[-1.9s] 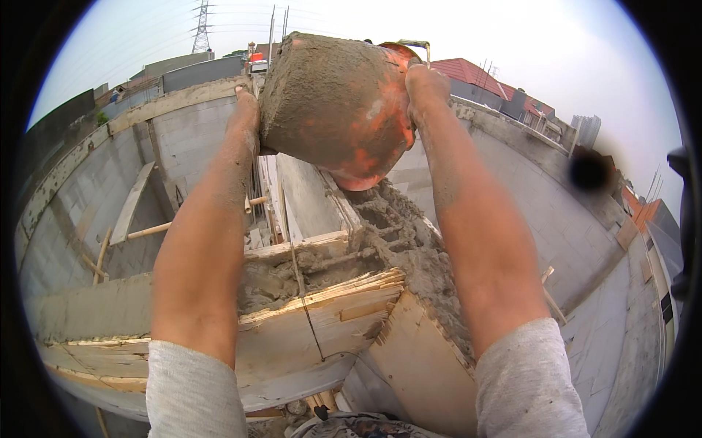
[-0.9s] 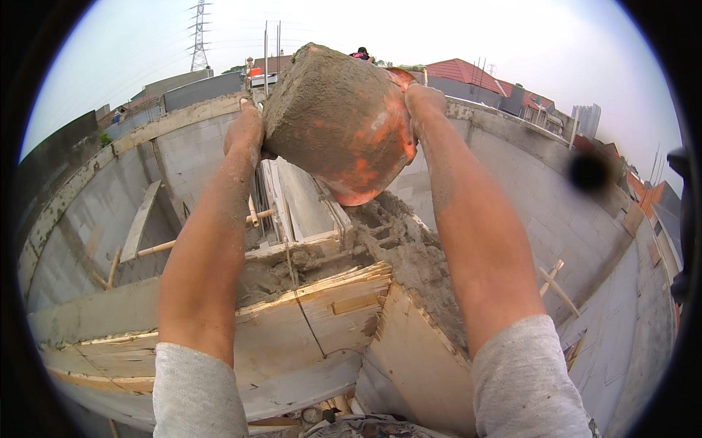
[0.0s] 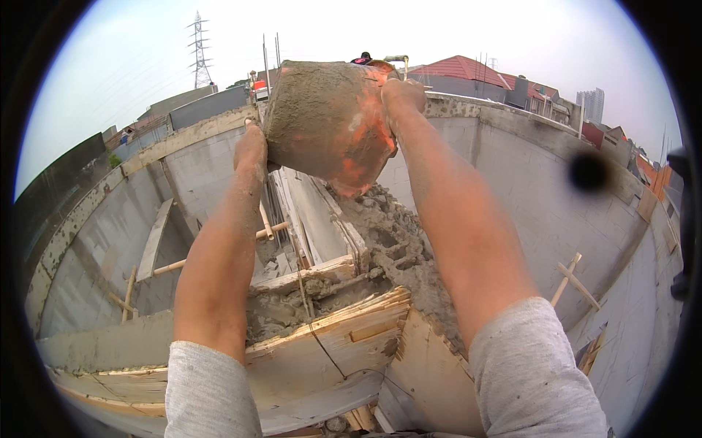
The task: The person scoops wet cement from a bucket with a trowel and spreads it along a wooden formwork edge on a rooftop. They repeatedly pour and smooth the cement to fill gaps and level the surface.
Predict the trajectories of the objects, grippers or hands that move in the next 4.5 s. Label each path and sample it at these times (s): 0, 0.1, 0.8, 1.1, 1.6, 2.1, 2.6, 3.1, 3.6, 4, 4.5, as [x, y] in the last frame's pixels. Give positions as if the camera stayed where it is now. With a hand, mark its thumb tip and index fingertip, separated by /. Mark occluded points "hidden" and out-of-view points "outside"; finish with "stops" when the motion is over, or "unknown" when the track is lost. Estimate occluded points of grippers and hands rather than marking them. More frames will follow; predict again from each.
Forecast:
orange cement bucket with yellow handle: [331, 124] [332, 116] [341, 99] [352, 124] [354, 113] [342, 101] [289, 93] [363, 310] outside outside outside
left hand: [250, 119]/[268, 137] [247, 109]/[262, 126] [264, 74]/[261, 97] [278, 89]/[276, 117] [296, 62]/[273, 83] [253, 56]/[260, 81] [166, 119]/[219, 129] [188, 345]/[281, 310] unknown
right hand: [392, 91]/[397, 94] [395, 79]/[401, 83] [407, 81]/[413, 85] [415, 102]/[423, 107] [407, 94]/[420, 98] [412, 53]/[415, 64] outside unknown

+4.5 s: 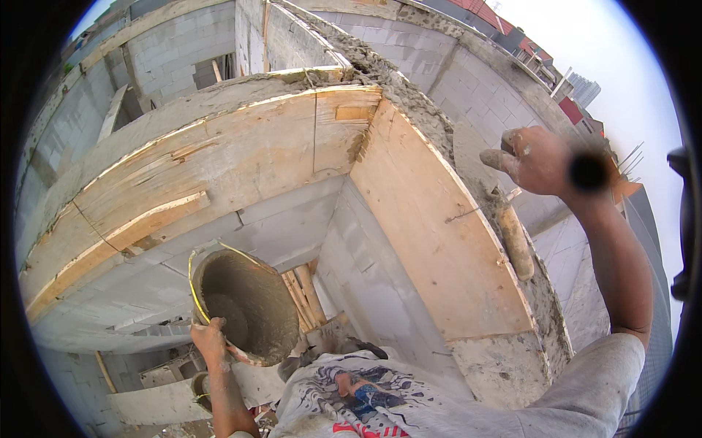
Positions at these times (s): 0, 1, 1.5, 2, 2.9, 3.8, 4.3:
orange cement bucket with yellow handle: [244, 304] [216, 314] [207, 315] [210, 312] [236, 300] stops
trowel with wooden handle: [497, 203] [252, 277] [240, 329] [260, 317] [234, 280] [246, 268] [262, 256]
left hand: [219, 321]/[212, 310] [201, 335]/[191, 322] [192, 340]/[183, 330] [199, 333]/[190, 326] [215, 331]/[204, 311] [214, 322]/[208, 308] [223, 311]/[216, 294]
right hand: [492, 157]/[509, 162] [280, 295]/[276, 286] [272, 345]/[275, 331] [292, 331]/[294, 317] [263, 311]/[260, 304] [276, 295]/[274, 289] [280, 280]/[274, 266]

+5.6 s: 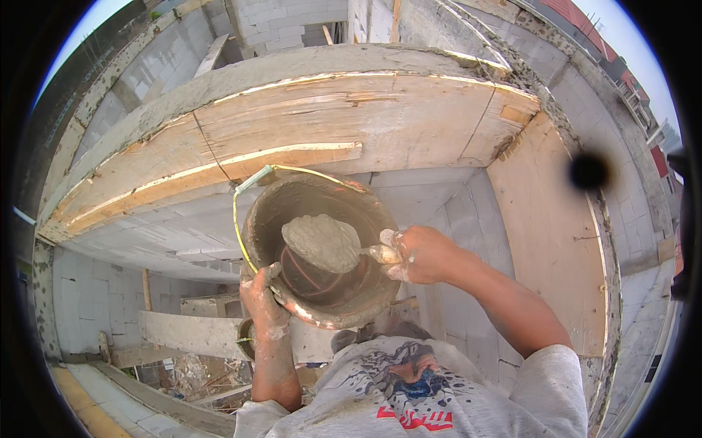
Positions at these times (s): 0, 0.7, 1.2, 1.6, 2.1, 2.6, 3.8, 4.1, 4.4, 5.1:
orange cement bucket with yellow handle: [321, 252] [320, 281] [317, 270] [326, 266] [337, 259] [324, 253] [331, 267] [338, 268] [341, 266] [332, 257]
trowel with wooden handle: [346, 247] [576, 70] [560, 85] [553, 84] [571, 110] [504, 38] [515, 23] [512, 31] [506, 36] [511, 44]
left hand: [272, 268]/[268, 249] [285, 290]/[282, 280] [286, 284]/[282, 273] [292, 278]/[289, 268] [301, 281]/[289, 274] [289, 296]/[284, 294] [311, 292]/[306, 295] [314, 291]/[311, 294] [315, 279]/[316, 286] [308, 290]/[302, 291]
right hand: [389, 274]/[397, 255] [588, 108]/[592, 105] [572, 113]/[573, 110] [571, 113]/[571, 109] [605, 148]/[601, 140] [525, 56]/[520, 49] [531, 32]/[527, 27] [527, 45]/[526, 43] [525, 52]/[520, 47] [517, 53]/[515, 48]

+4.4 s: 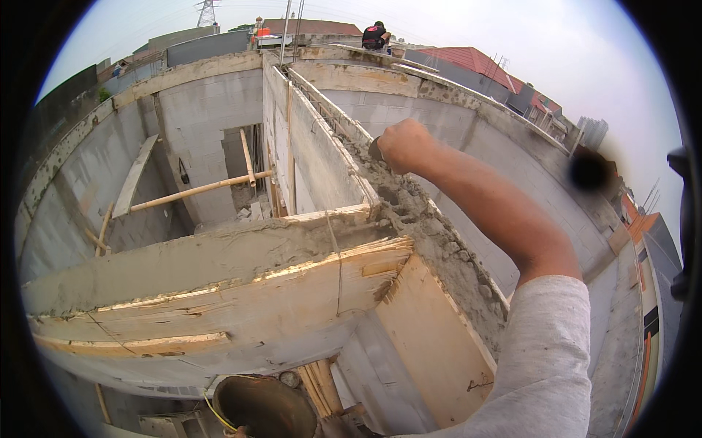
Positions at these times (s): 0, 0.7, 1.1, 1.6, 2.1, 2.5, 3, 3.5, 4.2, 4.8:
orange cement bucket with yellow handle: [263, 407] [255, 398] [252, 399] [264, 402] [265, 409] [262, 413] [258, 415] [263, 417] stops
trowel with wooden handle: [377, 149] [388, 152] [377, 126] [378, 143] [380, 160] [374, 144] [361, 151] [368, 158] [372, 145] [376, 160]
left hand: [241, 422]/[245, 426] [239, 430]/[236, 429] [238, 428]/[235, 429] [243, 430]/[240, 430] [247, 434]/[246, 435] outside outside outside outside outside
right hand: [400, 163]/[396, 156] [394, 163]/[394, 155] [393, 152]/[390, 138] [386, 164]/[383, 155] [392, 147]/[387, 141] [368, 122]/[379, 112] [342, 118]/[351, 117] [343, 120]/[354, 122] [346, 115]/[353, 117] [357, 126]/[362, 126]

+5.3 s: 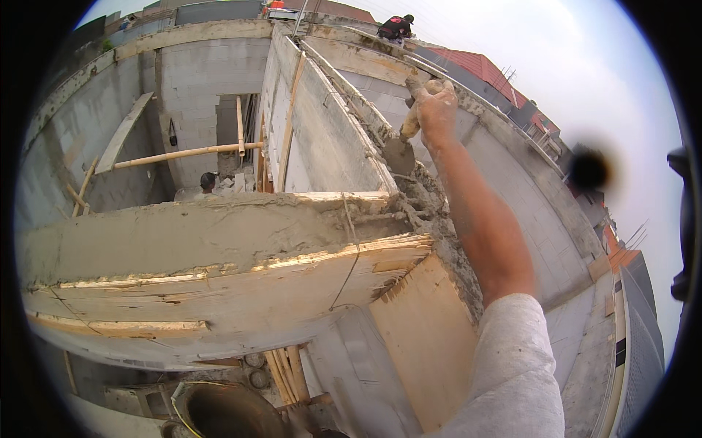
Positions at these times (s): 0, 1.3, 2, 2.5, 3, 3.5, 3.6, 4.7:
orange cement bucket with yellow handle: [230, 412] outside outside outside [176, 433] outside outside [127, 431]
trowel with wooden handle: [404, 139] [177, 434] outside outside [448, 258] [483, 199] [463, 289] [279, 393]
left hand: outside/[215, 437] outside outside unknown
right hand: [409, 89]/[419, 86] [171, 435]/[165, 414] outside outside [481, 349]/[477, 307] [480, 265]/[501, 243] [429, 334]/[451, 295] [296, 406]/[300, 403]

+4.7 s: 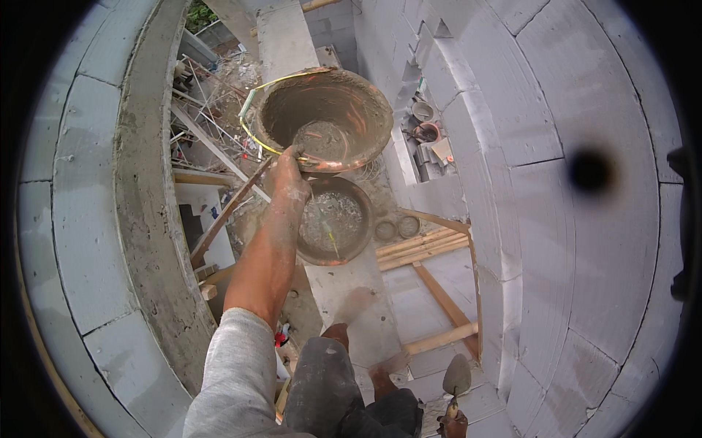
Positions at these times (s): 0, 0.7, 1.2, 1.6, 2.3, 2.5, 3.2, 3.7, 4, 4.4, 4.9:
orange cement bucket with yellow handle: [324, 120] [306, 148] [306, 148] [306, 148] [306, 148] [306, 148] hidden hidden hidden hidden hidden
orange cement bucket with yellow handle: [331, 221] [331, 221] [327, 224] [361, 286] outside hidden hidden hidden hidden hidden hidden
trowel with wooden handle: [455, 389] [412, 252] [334, 210] [408, 256] hidden hidden hidden hidden hidden hidden hidden
left hand: [298, 149]/[301, 149] [284, 190]/[279, 200] [289, 322]/[289, 327] [276, 320]/[282, 325] [517, 397]/[505, 397] [552, 437]/[539, 435] outside/[528, 433] unknown
right hand: [444, 414]/[446, 416] [399, 303]/[402, 294] [328, 249]/[329, 245] [382, 302]/[384, 296] unknown

